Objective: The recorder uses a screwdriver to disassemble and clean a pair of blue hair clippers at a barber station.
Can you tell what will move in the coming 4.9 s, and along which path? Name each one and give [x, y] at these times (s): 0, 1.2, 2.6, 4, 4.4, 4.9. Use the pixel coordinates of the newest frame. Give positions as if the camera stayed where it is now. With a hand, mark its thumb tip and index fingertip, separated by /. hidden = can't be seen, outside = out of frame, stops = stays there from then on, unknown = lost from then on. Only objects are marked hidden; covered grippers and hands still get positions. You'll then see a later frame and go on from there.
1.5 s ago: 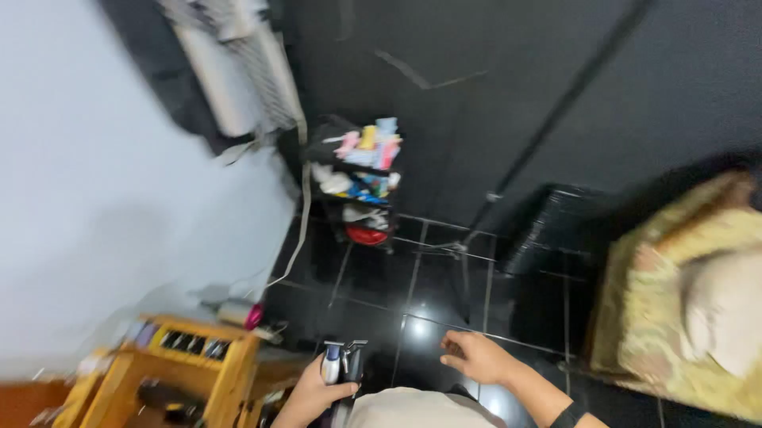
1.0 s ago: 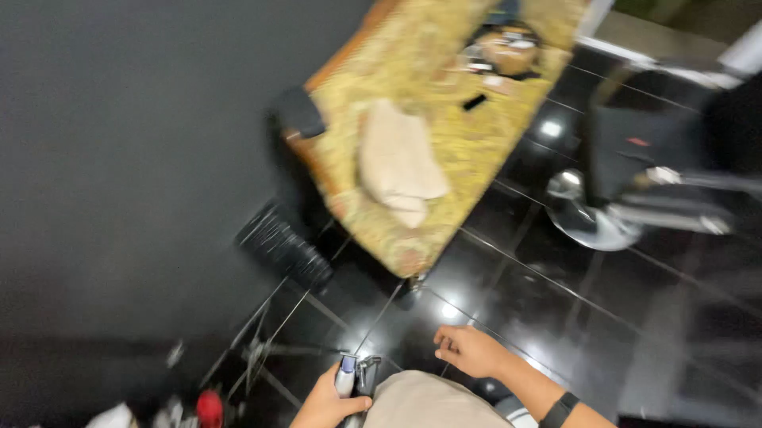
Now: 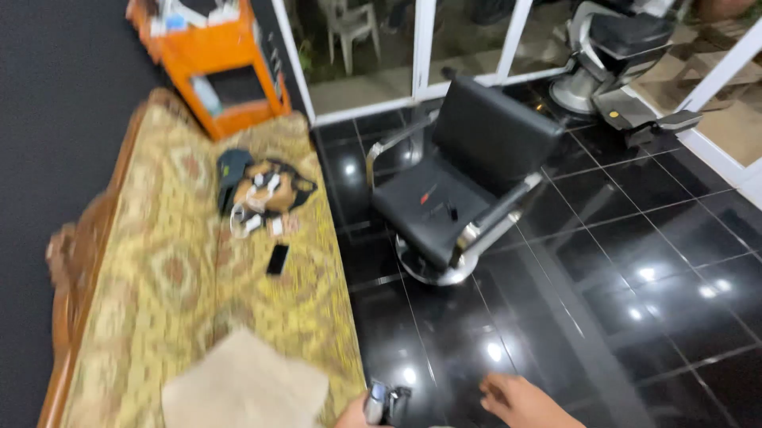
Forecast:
blue and silver hair trimmer: [375, 404] [387, 201] [395, 199] [410, 188] stops
black and silver hair clipper: [396, 407] [395, 208] [405, 203] [426, 199] [430, 194] [430, 194]
slim dark pen-shaped tool: [436, 209] [436, 209] [436, 209] [429, 193] [433, 193] [430, 199]
left hand: [392, 427]/[387, 388] [397, 206]/[397, 199] [402, 200]/[401, 201] [416, 190]/[416, 188] stops
right hand: [484, 402]/[483, 389] [388, 207]/[399, 198] [409, 202]/[413, 205] [419, 199]/[429, 205] [427, 198]/[439, 197] [426, 184]/[430, 182]

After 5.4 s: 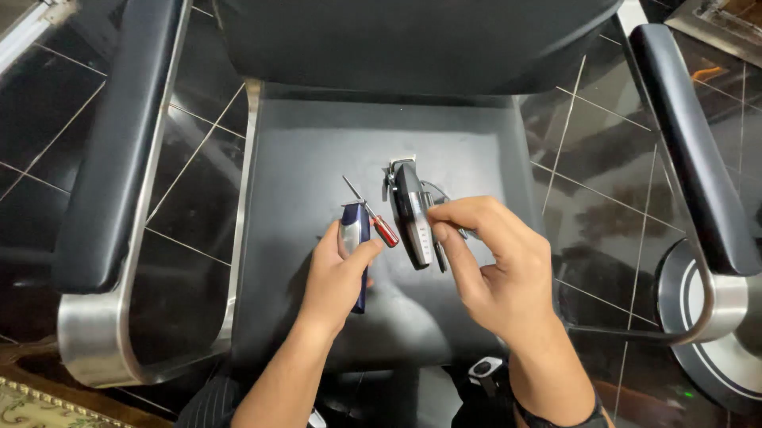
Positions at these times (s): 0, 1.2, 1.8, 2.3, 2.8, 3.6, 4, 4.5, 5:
blue and silver hair trimmer: [355, 250] [364, 237] [354, 222] [353, 232] [381, 284] [404, 290] [412, 286] [394, 278] [404, 283]
red-handled screwdriver: [373, 216] [358, 186] [390, 235] [432, 242] [494, 253] [570, 290] [573, 305] [517, 287] [552, 302]
left hand: [378, 242]/[370, 237] [388, 226]/[382, 225] [375, 206]/[373, 203] [372, 214]/[358, 208] [377, 253]/[409, 234] [394, 270]/[433, 250] [405, 281]/[437, 271] [386, 274]/[414, 255] [399, 288]/[424, 268]
right hand: [441, 226]/[438, 211] [391, 277]/[385, 263] [402, 287]/[408, 251] [417, 269]/[426, 269] [512, 274]/[502, 268] [603, 279]/[573, 287] [586, 291]/[596, 304] [514, 294]/[535, 280] [579, 300]/[575, 294]

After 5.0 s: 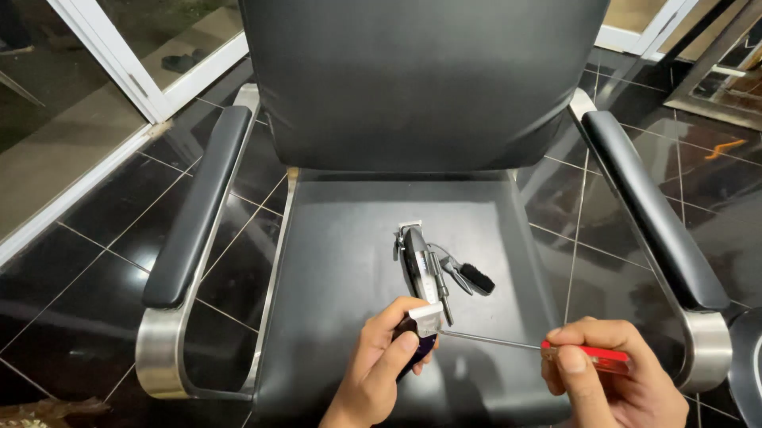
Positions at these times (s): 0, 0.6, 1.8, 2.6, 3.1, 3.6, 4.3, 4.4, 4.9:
red-handled screwdriver: [542, 348] [530, 345] [523, 337] [508, 323] [504, 318] stops
left hand: [414, 335]/[435, 322] [420, 341]/[434, 320] [431, 329]/[442, 337] [422, 320]/[431, 339] [421, 318]/[431, 337] [421, 319]/[432, 338] [421, 320]/[431, 339] [421, 319]/[432, 340] [420, 318]/[435, 334]
right hand: [563, 345]/[560, 341] [546, 344]/[549, 341] [542, 333]/[543, 338] [530, 329]/[563, 302] [538, 314]/[548, 297] [537, 313]/[553, 299] [533, 316]/[558, 296] [539, 311]/[561, 299] [536, 311]/[556, 302]

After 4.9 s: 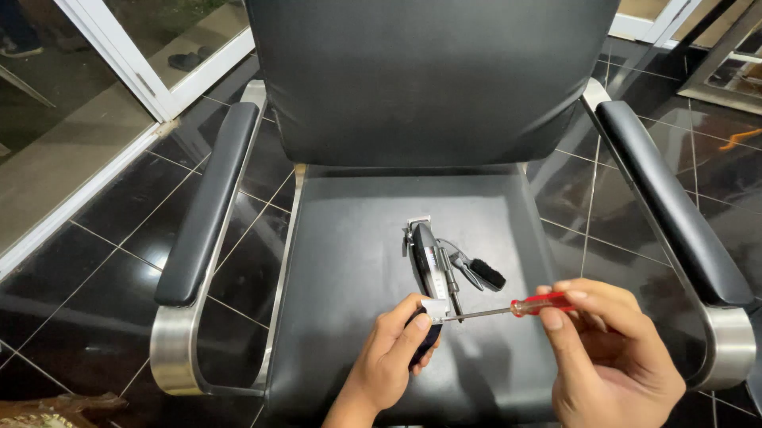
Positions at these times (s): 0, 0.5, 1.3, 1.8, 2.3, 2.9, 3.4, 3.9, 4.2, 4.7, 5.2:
right hand: [546, 307]/[566, 298] [551, 306]/[574, 297] [551, 308]/[580, 296] [556, 304]/[572, 297] [568, 305]/[591, 285] [553, 305]/[581, 295] [556, 301]/[583, 291] [554, 304]/[583, 289] [550, 304]/[580, 298] [557, 302]/[579, 299] [556, 301]/[583, 308]

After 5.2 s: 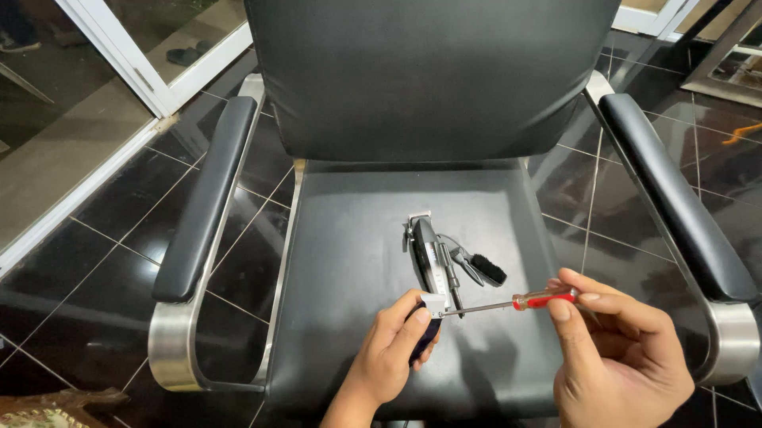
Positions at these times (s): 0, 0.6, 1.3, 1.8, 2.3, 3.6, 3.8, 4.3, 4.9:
right hand: [557, 296]/[584, 303] [564, 299]/[579, 286] [560, 296]/[586, 298] [556, 300]/[573, 286] [557, 301]/[571, 294] [563, 297]/[580, 292] [561, 296]/[578, 290] [553, 292]/[577, 288] [550, 284]/[567, 276]

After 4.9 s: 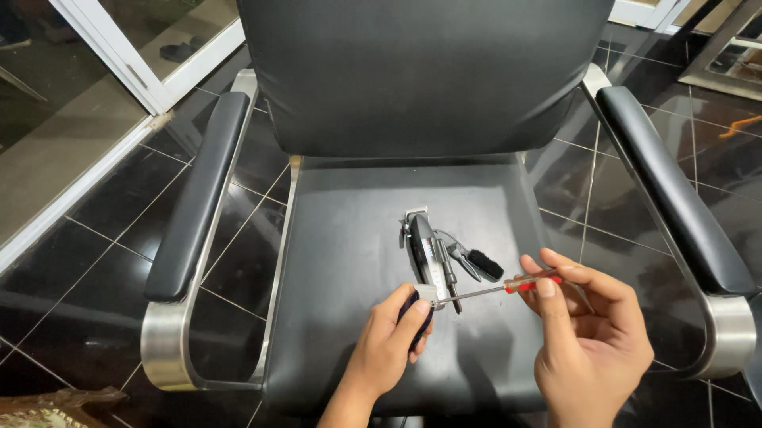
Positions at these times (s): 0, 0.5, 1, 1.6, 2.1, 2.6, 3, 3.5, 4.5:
blue and silver hair trimmer: [418, 313] [409, 311] [402, 315] [405, 315] [403, 316] [406, 311] [410, 317] stops
red-handled screwdriver: [504, 288] [504, 287] [487, 284] [459, 293] [463, 291] [509, 295] [505, 309] stops
left hand: [425, 300]/[426, 320] [435, 308]/[408, 321] [425, 307]/[404, 310] [416, 316]/[400, 318] [419, 319]/[400, 314] [431, 312]/[424, 314] [434, 320]/[432, 318] [436, 321]/[430, 321] [438, 322]/[432, 314]
right hand: [548, 279]/[564, 270] [547, 277]/[562, 264] [523, 273]/[531, 260] [481, 278]/[486, 268] [483, 277]/[492, 266] [553, 279]/[576, 271] [552, 298]/[582, 296] [542, 297]/[571, 301] [541, 291]/[570, 297]

